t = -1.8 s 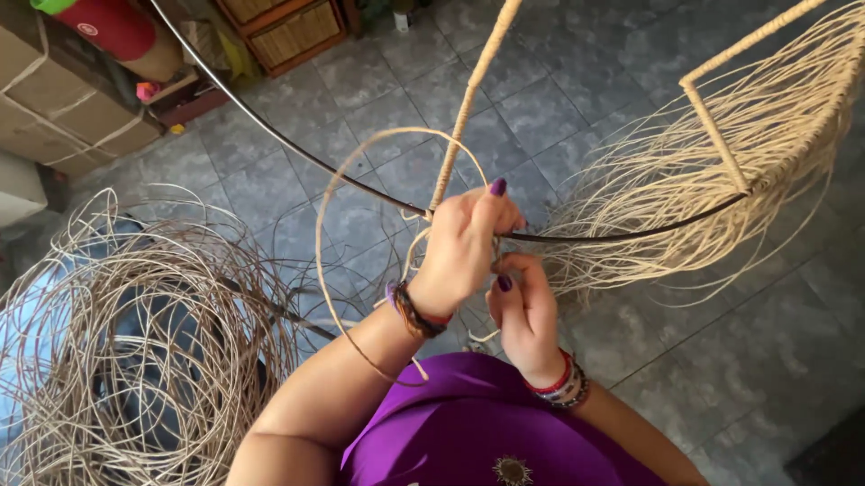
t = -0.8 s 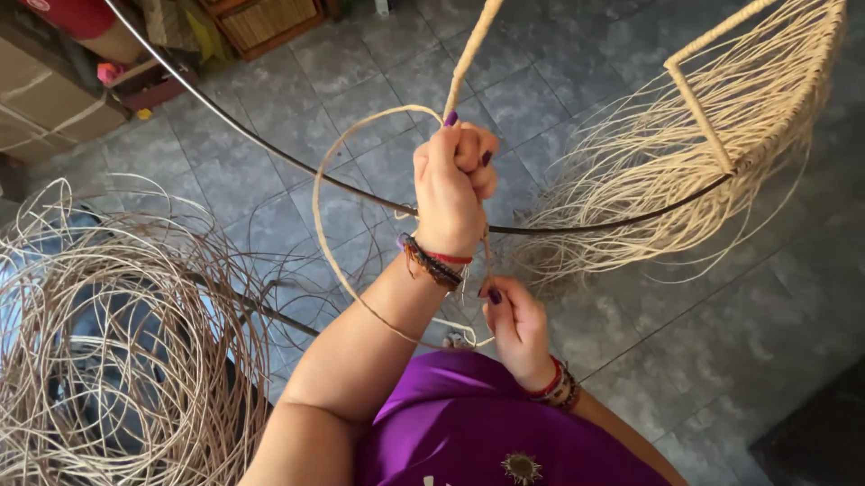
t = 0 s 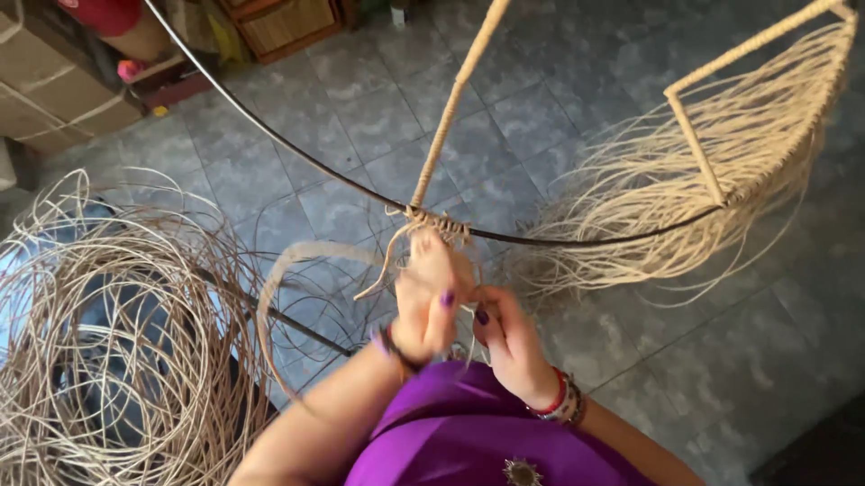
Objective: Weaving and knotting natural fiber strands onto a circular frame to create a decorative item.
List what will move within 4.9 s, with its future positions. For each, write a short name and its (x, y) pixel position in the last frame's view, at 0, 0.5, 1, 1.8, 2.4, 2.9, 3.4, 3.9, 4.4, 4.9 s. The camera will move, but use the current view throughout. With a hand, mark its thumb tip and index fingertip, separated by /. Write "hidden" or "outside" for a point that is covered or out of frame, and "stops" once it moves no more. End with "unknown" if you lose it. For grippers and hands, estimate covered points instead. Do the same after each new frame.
long tan fiber strand: (406, 270) (364, 291) (391, 314) (347, 323) hidden hidden hidden hidden hidden hidden
long tan fiber strand: hidden hidden hidden hidden (191, 374) (134, 367) (113, 406) (114, 452) outside outside
left hand: (447, 284)/(460, 300) (387, 312)/(404, 346) (458, 330)/(453, 333) (286, 350)/(299, 322) (118, 420)/(127, 395) (20, 410)/(64, 351) (51, 421)/(105, 376) outside outside outside
right hand: (480, 312)/(469, 298) (463, 283)/(466, 256) (459, 268)/(470, 261) (367, 363)/(347, 348) (236, 344)/(229, 324) (201, 360)/(188, 353) (187, 419)/(154, 388) (220, 438)/(214, 440) (245, 472)/outside outside

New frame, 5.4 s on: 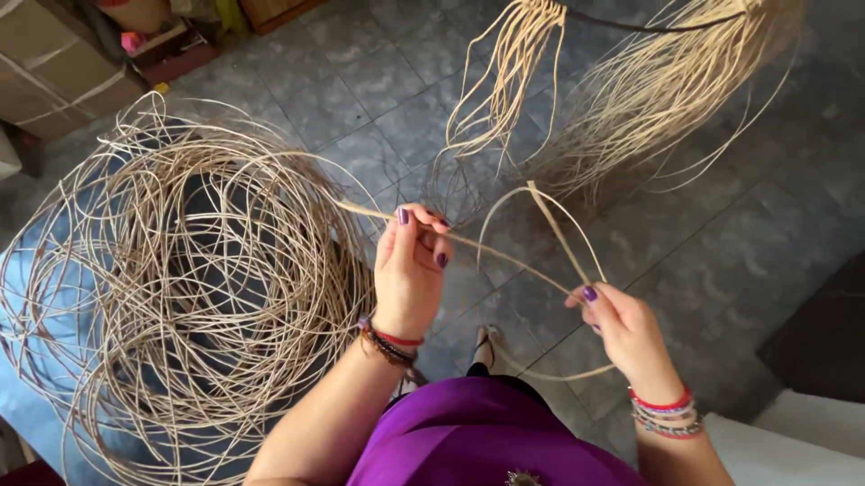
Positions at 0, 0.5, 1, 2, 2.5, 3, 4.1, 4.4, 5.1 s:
long tan fiber strand: (541, 277) (601, 278) (647, 245) (672, 215) (711, 238) (674, 198) (654, 214) (653, 225) (579, 161)
left hand: (419, 215)/(446, 228) (544, 205)/(564, 224) (631, 200)/(645, 220) (650, 161)/(670, 170) (698, 236)/(700, 211) (577, 212)/(573, 194) (572, 217)/(559, 222) (652, 238)/(652, 200) (520, 154)/(525, 163)
right hand: (585, 291)/(566, 303) (630, 263)/(608, 277) (662, 247)/(639, 258) (682, 242)/(670, 240) (711, 243)/(699, 239) (777, 234)/(760, 238) (741, 220)/(731, 228) (665, 225)/(660, 231) (655, 171)/(632, 163)

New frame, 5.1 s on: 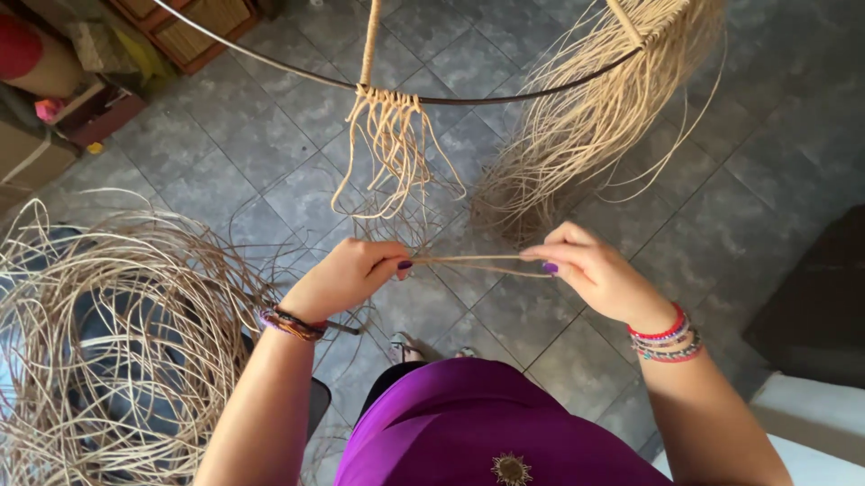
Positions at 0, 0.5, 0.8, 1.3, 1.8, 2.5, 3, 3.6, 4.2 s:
long tan fiber strand: (466, 261) (469, 237) (485, 199) (514, 154) (464, 127) (520, 126) (498, 126) (494, 138) (502, 132)
left hand: (399, 262)/(408, 268) (401, 224)/(405, 238) (417, 202)/(424, 211) (500, 219)/(512, 222) (476, 142)/(460, 123) (511, 107)/(512, 122) (502, 154)/(508, 122) (364, 151)/(359, 173) (479, 117)/(480, 104)
right hand: (551, 263)/(526, 255) (544, 248)/(538, 262) (561, 210)/(555, 213) (583, 103)/(558, 105) (489, 103)/(478, 88) (522, 144)/(521, 138) (522, 162)/(510, 152) (510, 151)/(502, 153) (520, 139)/(507, 150)

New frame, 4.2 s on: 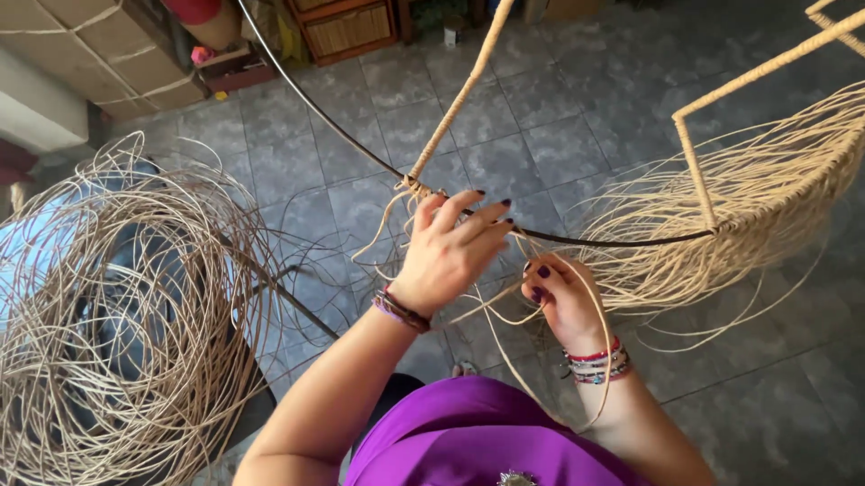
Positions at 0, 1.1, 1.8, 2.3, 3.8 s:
long tan fiber strand: (524, 257) (516, 269) (507, 266) (509, 269) (416, 90)
left hand: (501, 238)/(507, 227) (375, 237)/(365, 232) (450, 244)/(451, 238) (316, 281)/(314, 254) (425, 78)/(422, 131)
right hand: (544, 266)/(529, 270) (536, 274)/(529, 276) (527, 278)/(511, 275) (527, 277)/(510, 272) (453, 268)/(437, 272)

